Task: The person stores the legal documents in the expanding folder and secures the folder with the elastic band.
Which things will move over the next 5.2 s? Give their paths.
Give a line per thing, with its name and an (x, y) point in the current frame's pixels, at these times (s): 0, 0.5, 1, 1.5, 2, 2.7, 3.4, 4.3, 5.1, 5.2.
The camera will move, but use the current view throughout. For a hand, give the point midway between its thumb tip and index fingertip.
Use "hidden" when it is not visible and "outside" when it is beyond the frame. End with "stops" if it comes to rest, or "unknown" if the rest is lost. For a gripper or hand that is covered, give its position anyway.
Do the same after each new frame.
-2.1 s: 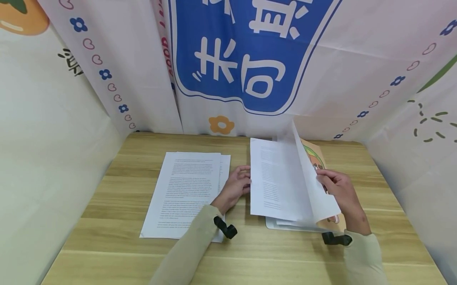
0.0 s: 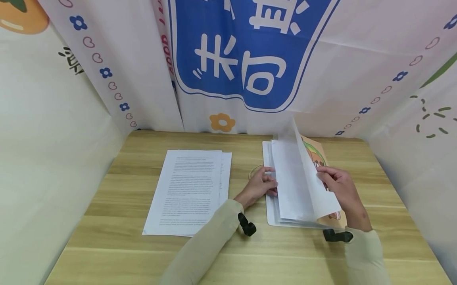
left hand: (270, 176) (271, 177) (268, 177) (257, 179) (226, 182) (175, 185) (163, 190) (163, 194) (159, 190) (157, 189)

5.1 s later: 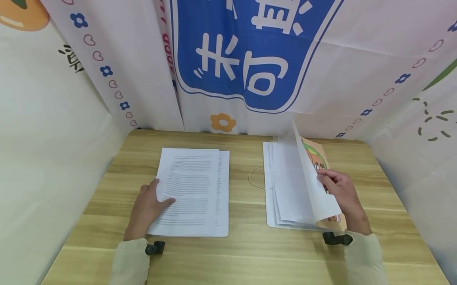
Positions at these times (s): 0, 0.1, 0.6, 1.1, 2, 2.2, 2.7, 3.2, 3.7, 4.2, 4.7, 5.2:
white printed document: (186, 191) (183, 190) (183, 190) (186, 191) (209, 183) (215, 182) (228, 181) (236, 183) (243, 183) (252, 178) (262, 175) (263, 173)
left hand: (158, 190) (156, 189) (147, 185) (150, 184) (171, 181) (177, 180) (190, 177) (199, 174) (207, 171) (217, 167) (225, 168) (226, 167)

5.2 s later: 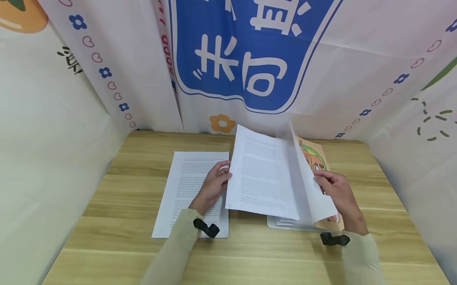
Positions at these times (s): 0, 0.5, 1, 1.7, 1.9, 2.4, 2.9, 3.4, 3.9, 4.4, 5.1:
white printed document: (263, 173) (272, 176) (278, 178) (284, 178) (286, 179) (288, 180) (289, 180) (292, 180) stops
left hand: (226, 168) (236, 171) (243, 174) (250, 174) (253, 175) (256, 176) (258, 177) (265, 179) (269, 179) (271, 182) (260, 185)

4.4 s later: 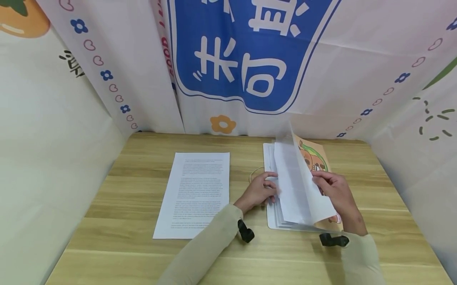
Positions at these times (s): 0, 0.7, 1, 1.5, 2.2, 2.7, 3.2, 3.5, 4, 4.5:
left hand: (271, 182) (261, 185) (238, 179) (182, 177) (171, 185) stops

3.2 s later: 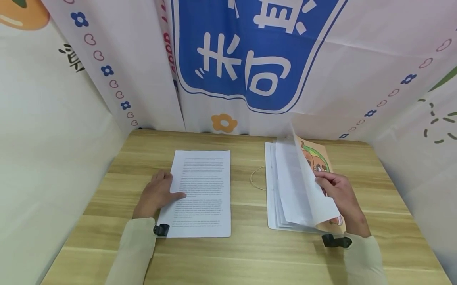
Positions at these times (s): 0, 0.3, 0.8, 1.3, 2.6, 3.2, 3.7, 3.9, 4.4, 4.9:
white printed document: (198, 192) (197, 191) (199, 191) (199, 191) (204, 199) (205, 199) (205, 198) (205, 198) (205, 197) (206, 193)
left hand: (172, 185) (172, 185) (173, 184) (170, 186) (172, 188) (174, 192) (176, 194) (176, 194) (175, 187) (174, 186)

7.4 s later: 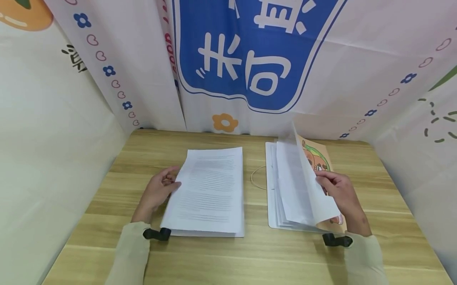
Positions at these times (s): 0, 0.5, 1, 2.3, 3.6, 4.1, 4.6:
white printed document: (208, 189) (216, 189) (216, 190) (219, 190) (222, 188) (228, 183) (240, 177)
left hand: (173, 175) (183, 178) (188, 162) (192, 154) (189, 152) (194, 147) (203, 142)

